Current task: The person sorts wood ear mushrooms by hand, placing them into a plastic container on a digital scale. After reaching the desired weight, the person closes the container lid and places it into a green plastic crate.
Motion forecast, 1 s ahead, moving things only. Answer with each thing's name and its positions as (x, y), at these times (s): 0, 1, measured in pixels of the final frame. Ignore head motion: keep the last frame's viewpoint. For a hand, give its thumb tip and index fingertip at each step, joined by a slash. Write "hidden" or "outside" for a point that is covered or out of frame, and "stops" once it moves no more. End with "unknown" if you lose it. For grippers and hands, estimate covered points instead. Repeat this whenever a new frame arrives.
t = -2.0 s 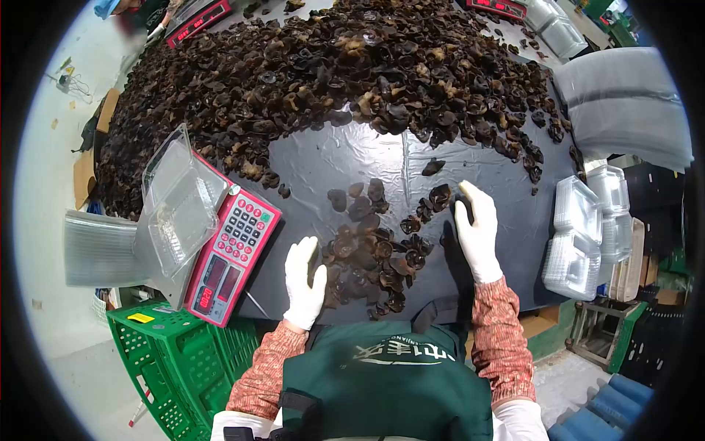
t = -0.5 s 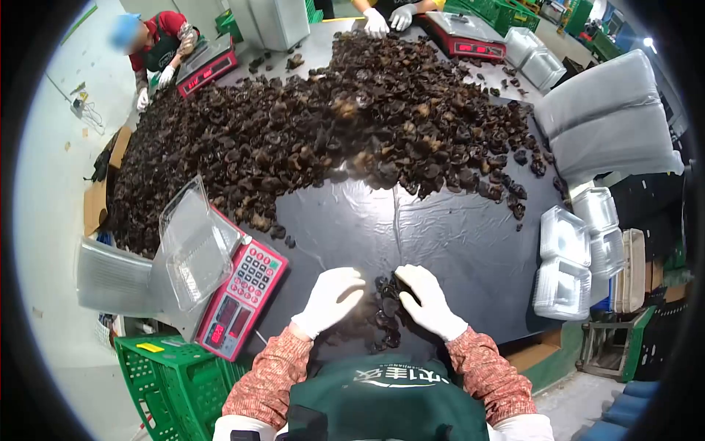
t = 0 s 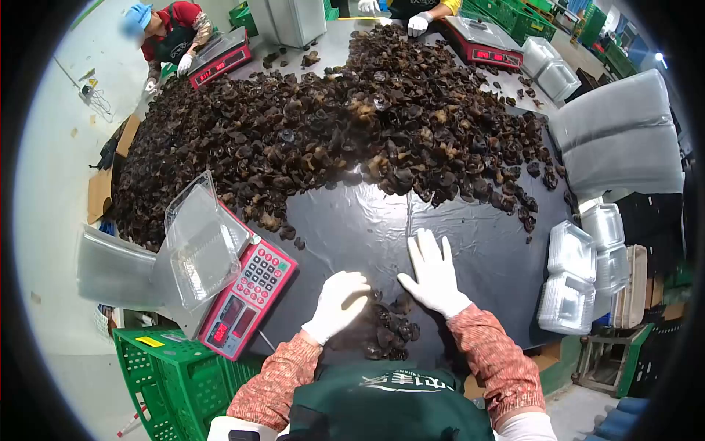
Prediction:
right hand: (403, 273)/(410, 240) (487, 378)/(487, 368)

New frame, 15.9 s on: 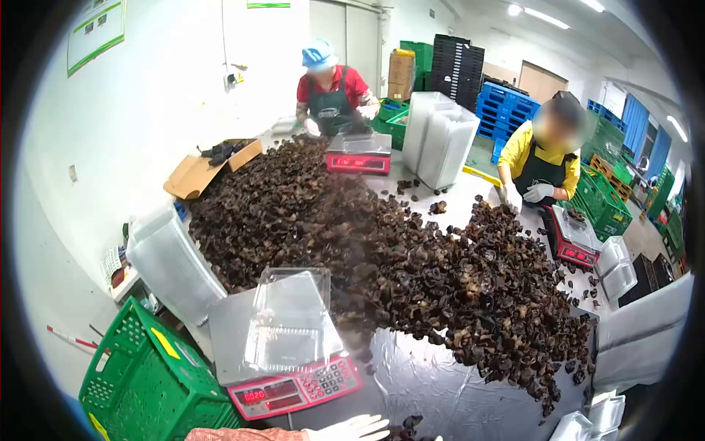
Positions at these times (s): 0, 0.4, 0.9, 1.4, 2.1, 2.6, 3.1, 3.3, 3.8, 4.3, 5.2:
handful of wood ear mushrooms: (405, 430) (395, 440) (381, 405) (338, 380) (289, 344) stops
single wood ear mushroom piece: hidden hidden hidden hidden hidden (350, 423) (350, 423) (352, 422) (378, 407) hidden hidden
left hand: outside/(388, 432) outside/(403, 419) (389, 414)/(381, 383) (294, 348)/(283, 312) (242, 297)/(238, 276) (280, 279)/(283, 274) (260, 324)/(265, 317) (257, 340)/(266, 327) (251, 384)/(254, 374) (269, 411)/(274, 404) outside
right hand: outside outside/(404, 423) (394, 393)/(385, 387) (285, 321)/(295, 304) (360, 313)/(358, 300) (444, 380)/(436, 373) (425, 406)/(422, 398) (362, 431)/(365, 415) (371, 411)/(372, 410) (339, 356)/(327, 345) outside

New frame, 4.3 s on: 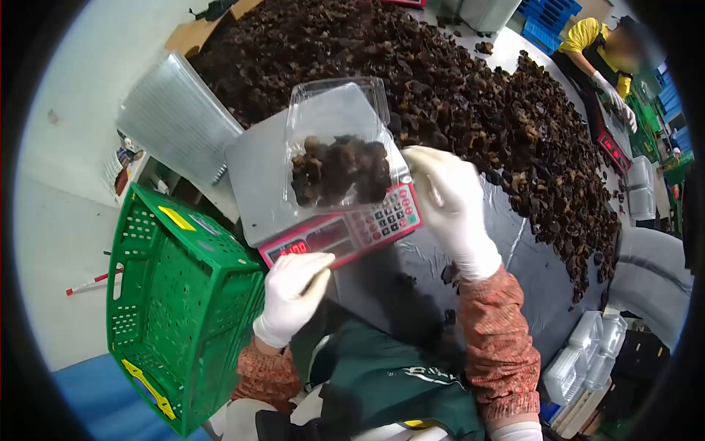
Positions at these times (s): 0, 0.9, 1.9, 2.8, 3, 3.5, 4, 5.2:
left hand: (321, 271)/(329, 258) (476, 335)/(483, 329) (432, 296)/(440, 296) (441, 304)/(447, 306) (445, 317)/(456, 303) (445, 312)/(449, 311) (444, 303)/(446, 312) (441, 300)/(446, 302)
right hand: (424, 174)/(412, 156) (524, 338)/(521, 329) (452, 323)/(457, 314) (432, 332)/(436, 324) (458, 318)/(462, 312) (461, 319)/(464, 303) (630, 322)/(637, 314) (464, 315)/(459, 300)

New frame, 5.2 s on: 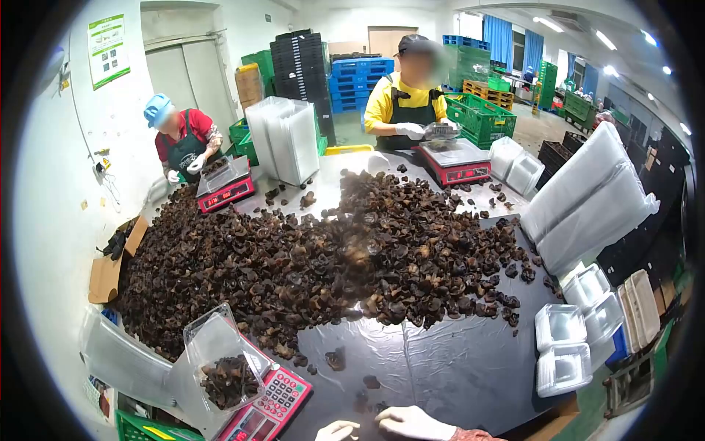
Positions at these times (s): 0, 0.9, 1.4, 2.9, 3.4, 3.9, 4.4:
clear plastic clamshell container: (222, 358) (222, 358) (222, 358) (222, 358) (228, 361) (234, 383) (229, 387)
left hand: (350, 428)/(358, 427) (337, 436)/(345, 432) outside/(286, 428) (209, 408)/(208, 407) (208, 408)/(215, 410) (199, 411)/(224, 420) (211, 414)/(221, 419)
right hand: (384, 426)/(376, 417) outside (349, 435)/(345, 433) (364, 385)/(356, 376) (230, 325)/(231, 325) (253, 387)/(258, 365) (256, 382)/(260, 384)

